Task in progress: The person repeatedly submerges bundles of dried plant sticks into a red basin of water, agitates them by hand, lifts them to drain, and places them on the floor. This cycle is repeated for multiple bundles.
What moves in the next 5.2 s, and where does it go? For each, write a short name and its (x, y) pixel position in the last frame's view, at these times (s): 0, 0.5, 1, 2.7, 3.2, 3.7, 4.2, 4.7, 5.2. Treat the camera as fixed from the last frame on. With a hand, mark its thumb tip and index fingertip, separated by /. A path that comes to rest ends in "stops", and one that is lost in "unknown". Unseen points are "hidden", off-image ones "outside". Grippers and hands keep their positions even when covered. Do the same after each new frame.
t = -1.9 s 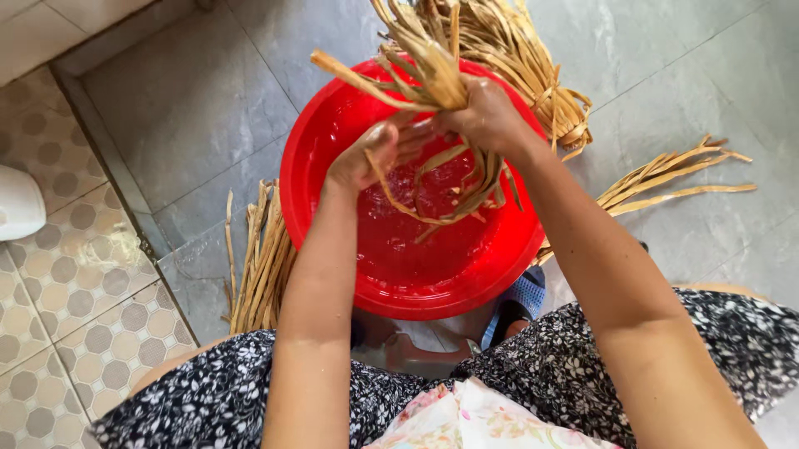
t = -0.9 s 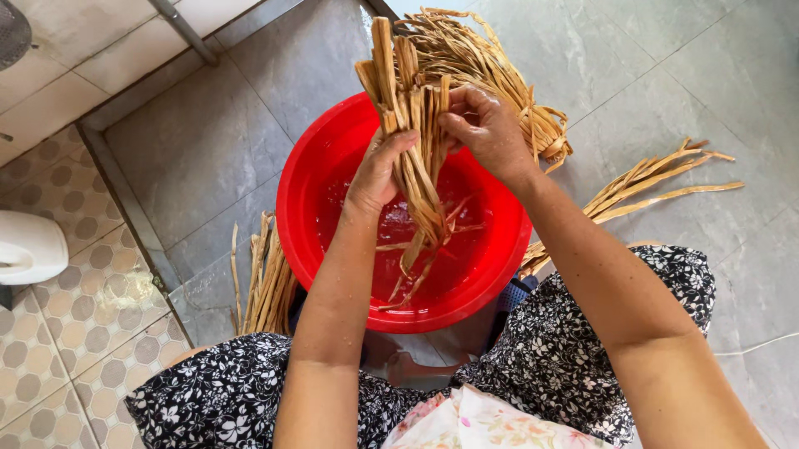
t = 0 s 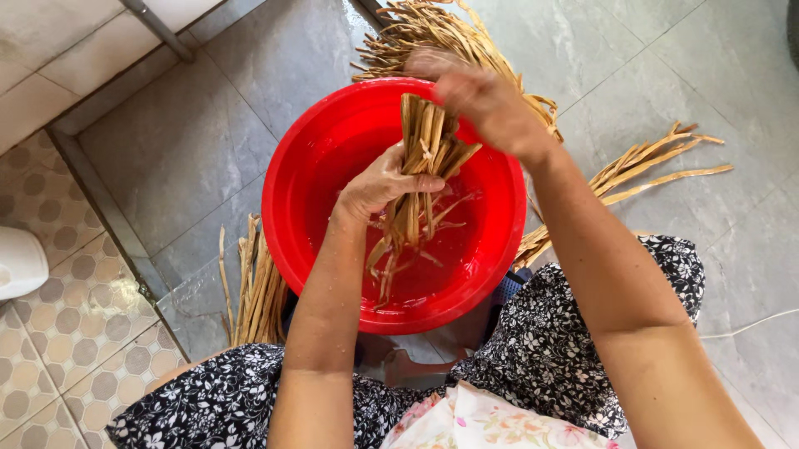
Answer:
bundle of dried plant sticks: (416, 181) (409, 180) (411, 179) (474, 97) (561, 135) (625, 163) (610, 191) hidden hidden
left hand: (438, 183)/(443, 151) (435, 173)/(439, 143) (447, 181)/(441, 135) (391, 178)/(384, 164) (346, 204)/(334, 184) (356, 198)/(353, 185) (332, 190)/(331, 179) (156, 209)/(147, 199) (262, 329)/(207, 316)
right hand: (445, 83)/(436, 57) (427, 100)/(409, 72) (422, 113)/(426, 95) outside/(550, 3) unknown

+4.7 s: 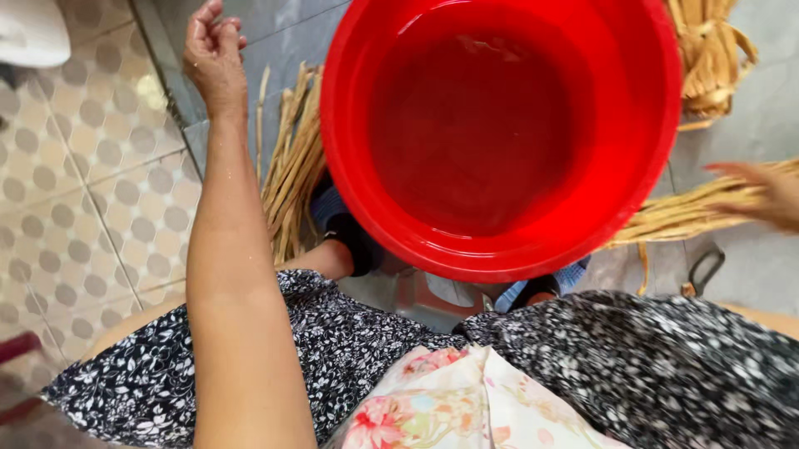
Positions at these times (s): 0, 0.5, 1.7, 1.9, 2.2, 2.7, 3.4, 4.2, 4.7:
bundle of dried plant sticks: hidden hidden (206, 64) outside (543, 76) (450, 201) (492, 193) (525, 139) (527, 142)
left hand: (235, 31)/(227, 14) (310, 196)/(261, 161) (235, 82)/(237, 76) outside (519, 83)/(531, 63) (450, 214)/(449, 211) (505, 211)/(504, 196) (555, 41)/(558, 53) (530, 44)/(561, 41)
right hand: (671, 226)/(682, 172) (524, 100)/(515, 66) (498, 131)/(494, 122) (484, 103)/(478, 63) (656, 46)/outside (512, 170)/(507, 178) (544, 113)/(531, 116) (571, 26)/(571, 20) (543, 42)/(586, 16)

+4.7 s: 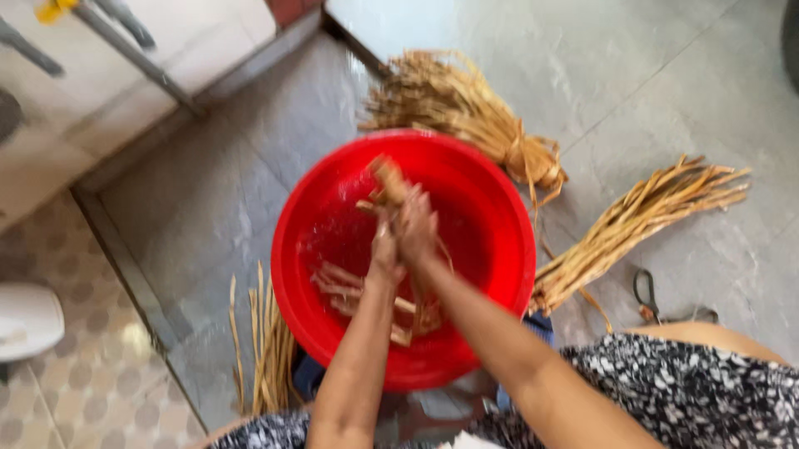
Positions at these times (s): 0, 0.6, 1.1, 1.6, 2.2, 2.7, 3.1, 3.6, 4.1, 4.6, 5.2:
bundle of dried plant sticks: (418, 268) (434, 308) (397, 271) (398, 283) (412, 275) (390, 266) (392, 259) (397, 265) (370, 288) (388, 269) (343, 279)
left hand: (381, 210)/(406, 197) (379, 246)/(397, 246) (369, 238)/(397, 229) (397, 235)/(399, 238) (417, 268)/(390, 275) (378, 268)/(401, 258) (369, 241)/(394, 233) (411, 263)/(413, 266) (374, 273)/(380, 273) (393, 267)/(405, 275) (369, 269)/(381, 272)
right hand: (390, 205)/(413, 178) (409, 242)/(431, 220) (374, 254)/(381, 236) (388, 246)/(393, 225) (406, 295)/(410, 298) (392, 278)/(401, 272) (388, 256)/(390, 248) (420, 268)/(407, 276) (433, 259)/(432, 256) (400, 252)/(405, 275) (351, 289)/(358, 277)

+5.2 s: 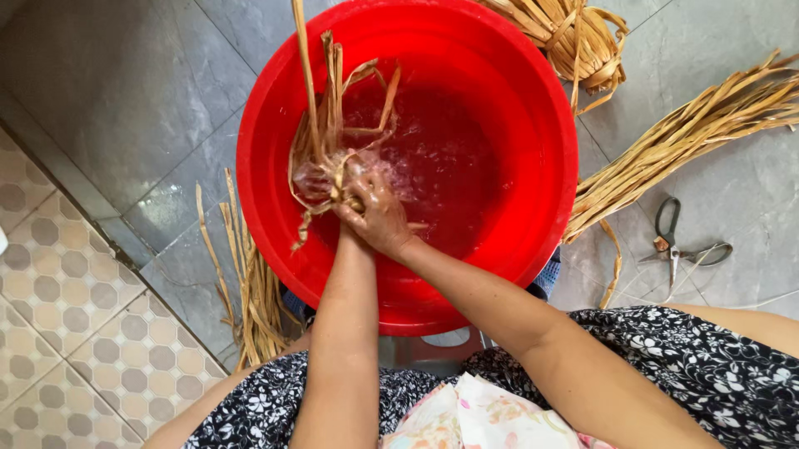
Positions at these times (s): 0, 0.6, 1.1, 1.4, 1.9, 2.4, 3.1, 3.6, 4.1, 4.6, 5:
bundle of dried plant sticks: (340, 181) (360, 189) (394, 176) (364, 193) (432, 203) (432, 107) (416, 136) (459, 147) (436, 143) (457, 162) (453, 174)
left hand: (368, 167)/(382, 169) (372, 174)/(377, 180) (412, 166)/(417, 182) (387, 187)/(392, 196) (466, 245)/(459, 244) (320, 115)/(383, 68) (459, 123)/(437, 66) (490, 155)/(477, 99) (472, 138)/(449, 74) (489, 178)/(479, 104) (487, 174)/(473, 100)
right hand: (350, 196)/(357, 180) (404, 170)/(403, 160) (453, 138)/(464, 140) (396, 159)/(432, 122) (429, 199)/(430, 189) (407, 136)/(393, 65) (500, 114)/(522, 54) (530, 84)/(561, 28) (465, 155)/(481, 87) (530, 73)/(559, 31) (508, 113)/(498, 41)

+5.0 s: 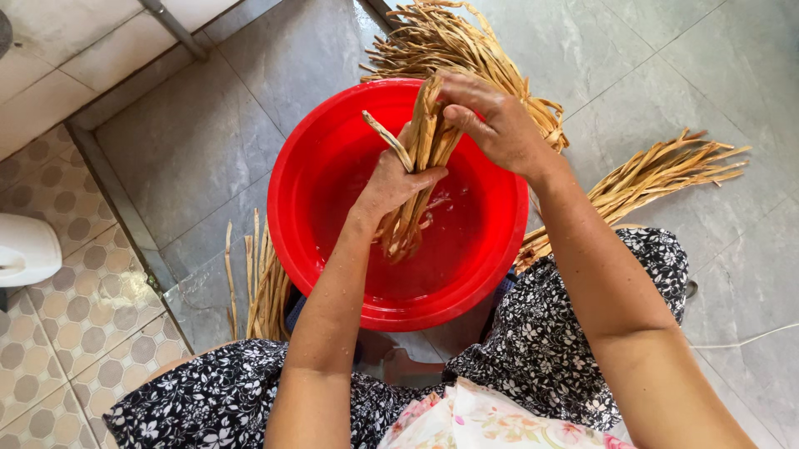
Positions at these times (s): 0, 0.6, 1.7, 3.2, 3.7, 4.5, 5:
bundle of dried plant sticks: (419, 162) (416, 164) (411, 174) (488, 98) (548, 143) (615, 195) hidden
left hand: (444, 171)/(432, 119) (440, 169)/(425, 120) (435, 173)/(431, 134) (425, 164)/(423, 150) (389, 169)/(385, 155) (382, 185)/(383, 172) (207, 190)/(195, 183)
right hand: (446, 111)/(440, 78) (477, 85)/(482, 80) (459, 86)/(457, 40) unknown

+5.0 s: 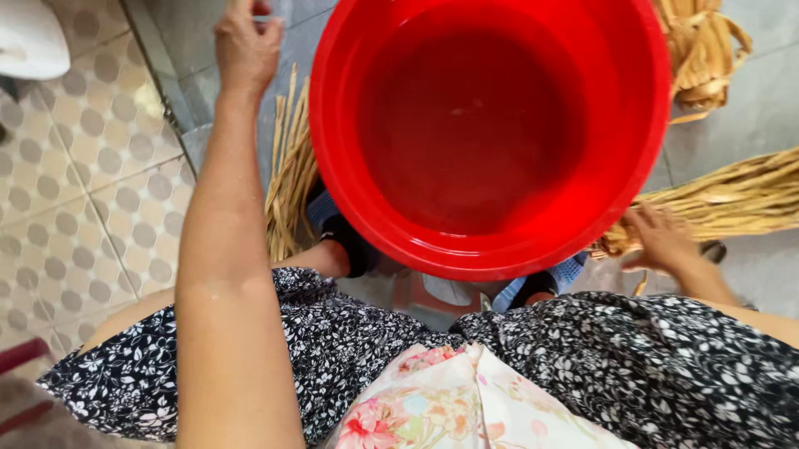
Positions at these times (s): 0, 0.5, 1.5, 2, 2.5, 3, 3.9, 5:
bundle of dried plant sticks: hidden hidden (183, 105) (181, 43) (144, 38) outside (719, 9) (510, 189)
thin dried plant strand: hidden hidden hidden hidden (360, 60) (383, 183) hidden hidden
left hand: (280, 26)/(267, 10) (316, 187)/(264, 153) (204, 135)/(199, 142) (220, 61)/(229, 46) (184, 35)/(187, 17) outside (678, 47)/outside (517, 205)/(513, 201)
right hand: (626, 265)/(630, 207) (659, 83)/(657, 19) (469, 124)/(463, 104) (391, 107)/(386, 51) (396, 69)/(384, 77) (467, 205)/(458, 212) outside (527, 133)/(517, 123)

